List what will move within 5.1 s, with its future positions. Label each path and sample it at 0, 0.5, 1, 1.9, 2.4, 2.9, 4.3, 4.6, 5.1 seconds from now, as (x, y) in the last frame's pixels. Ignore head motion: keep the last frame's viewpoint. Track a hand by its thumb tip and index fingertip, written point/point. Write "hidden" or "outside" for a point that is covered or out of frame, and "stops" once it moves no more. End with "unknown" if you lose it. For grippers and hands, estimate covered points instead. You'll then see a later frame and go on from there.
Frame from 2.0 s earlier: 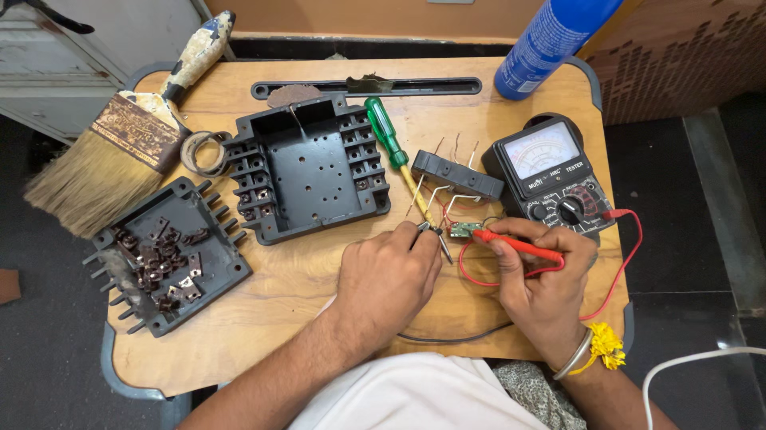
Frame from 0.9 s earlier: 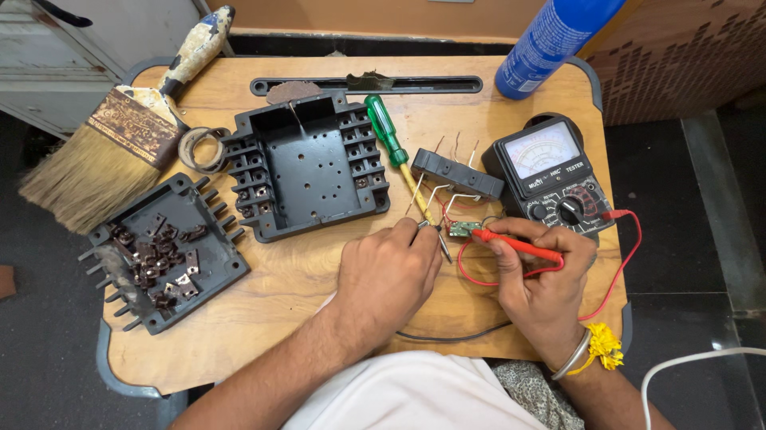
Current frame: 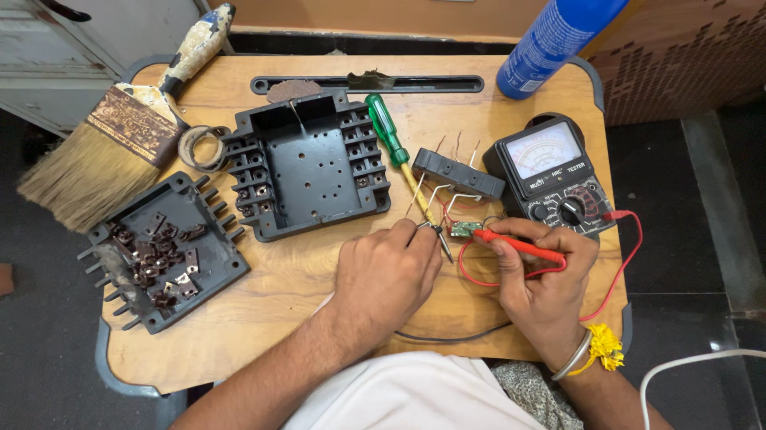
red multimeter probe: (518, 245) (517, 245) (551, 259) (516, 251) (514, 252) (518, 250) (528, 303) (547, 320) (553, 323)
black multimeter probe: (425, 228) (424, 229) (439, 258) (451, 282) stops
left hand: (439, 247)/(421, 254) (438, 249)/(420, 254) (440, 273)/(422, 255) (453, 255)/(447, 234) (455, 257)/(444, 243) stops
right hand: (498, 243)/(541, 241) (497, 243)/(541, 241) (531, 251)/(581, 254) (498, 248)/(538, 249) (496, 252)/(536, 249) (500, 247)/(540, 245) (494, 278)/(511, 252) (498, 305)/(490, 295) (523, 307)/(509, 265)

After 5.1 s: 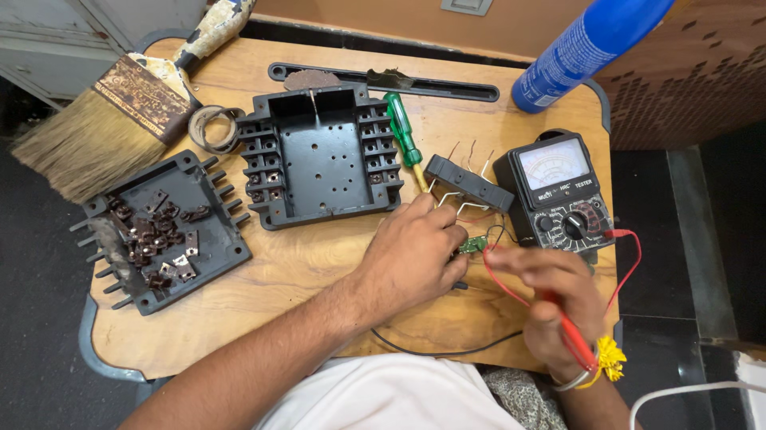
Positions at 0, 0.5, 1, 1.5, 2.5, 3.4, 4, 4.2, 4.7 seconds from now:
red multimeter probe: (569, 330) (555, 336) (540, 338) (533, 278) (509, 298) (510, 295) (515, 301) (516, 304) (511, 300)
left hand: (464, 263)/(454, 245) (464, 265)/(453, 248) (461, 268)/(452, 250) (463, 265)/(455, 247) (464, 265)/(456, 251) (460, 266)/(460, 259) (460, 265)/(456, 257) stops
right hand: (541, 312)/(525, 271) (547, 301)/(539, 276) (486, 308)/(499, 293) (497, 257)/(501, 248) (477, 258)/(499, 264) (474, 253)/(493, 262) stops

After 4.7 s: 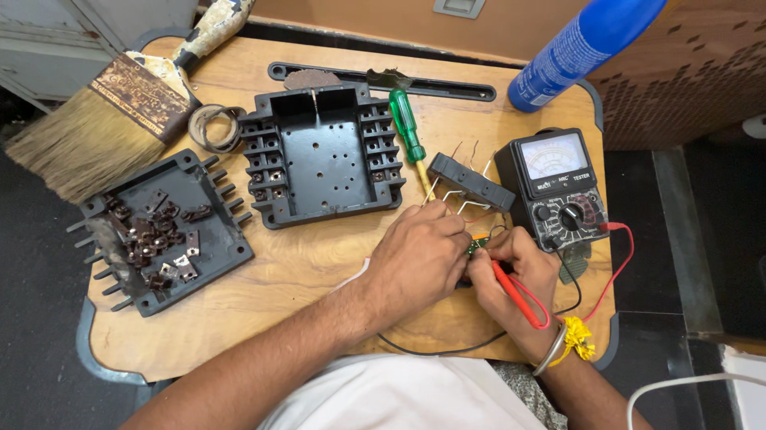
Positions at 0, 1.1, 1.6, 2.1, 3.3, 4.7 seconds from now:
black multimeter probe: (465, 282) (465, 282) hidden hidden (431, 251) (443, 251)
left hand: (463, 259)/(457, 255) (464, 256)/(463, 241) (464, 256)/(461, 237) (456, 278)/(456, 253) (423, 266)/(415, 260) (435, 268)/(428, 267)
right hand: (480, 250)/(497, 262) (491, 256)/(508, 256) (477, 252)/(495, 251) (481, 250)/(496, 249) stops

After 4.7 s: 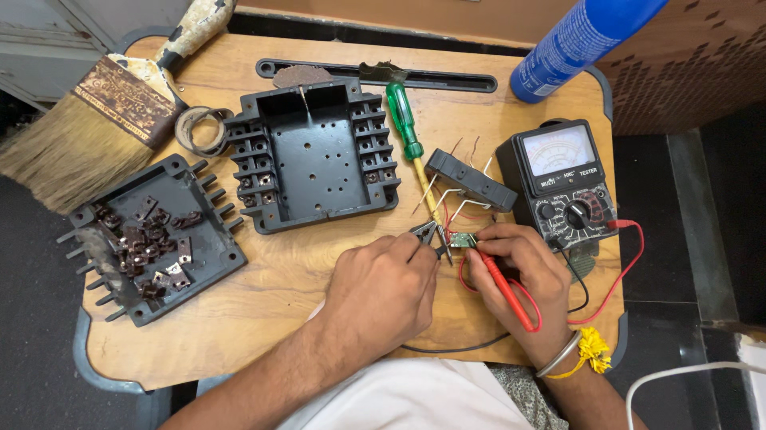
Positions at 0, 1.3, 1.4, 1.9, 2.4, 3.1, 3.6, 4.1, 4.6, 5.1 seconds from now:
left hand: (428, 272)/(421, 271) (428, 271)/(421, 271) (432, 274)/(423, 272) (430, 282)/(427, 271) (431, 296)/(428, 285) (432, 296)/(429, 283) (431, 291)/(429, 280) stops

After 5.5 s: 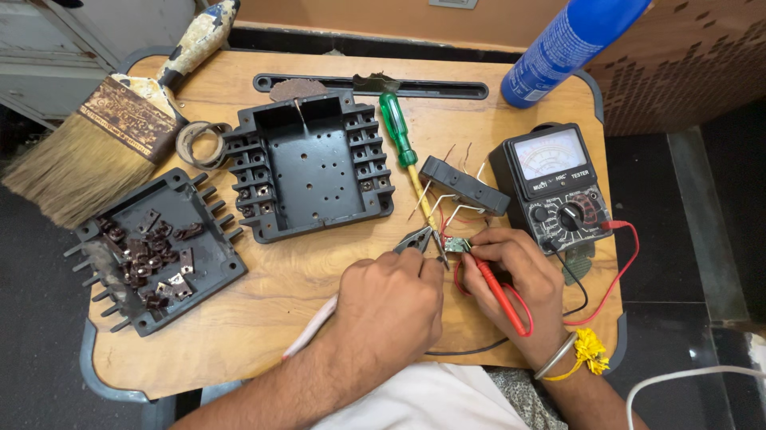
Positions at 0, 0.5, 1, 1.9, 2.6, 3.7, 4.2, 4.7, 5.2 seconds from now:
red multimeter probe: (500, 296) (500, 294) (499, 296) (505, 299) (496, 274) stops
black multimeter probe: (439, 259) (440, 261) (439, 259) (413, 265) stops
right hand: (465, 258)/(480, 253) (467, 256)/(483, 253) (464, 258)/(481, 254) (454, 267)/(465, 251) (452, 264)/(476, 250) stops

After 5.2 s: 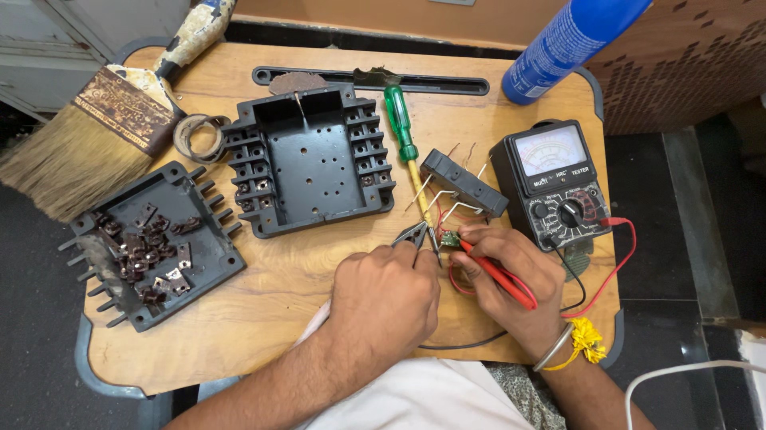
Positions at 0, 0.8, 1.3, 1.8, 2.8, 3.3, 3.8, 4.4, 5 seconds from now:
red multimeter probe: (497, 274) (496, 274) (496, 273) (494, 274) (516, 279) (513, 302) (516, 281) (510, 280) (506, 285)
right hand: (452, 255)/(477, 250) (451, 261)/(479, 250) (450, 262)/(477, 251) (451, 260)/(476, 251) (468, 252)/(493, 255) (469, 267)/(503, 269) (473, 259)/(503, 255) (469, 260)/(499, 256) (465, 257)/(496, 257)

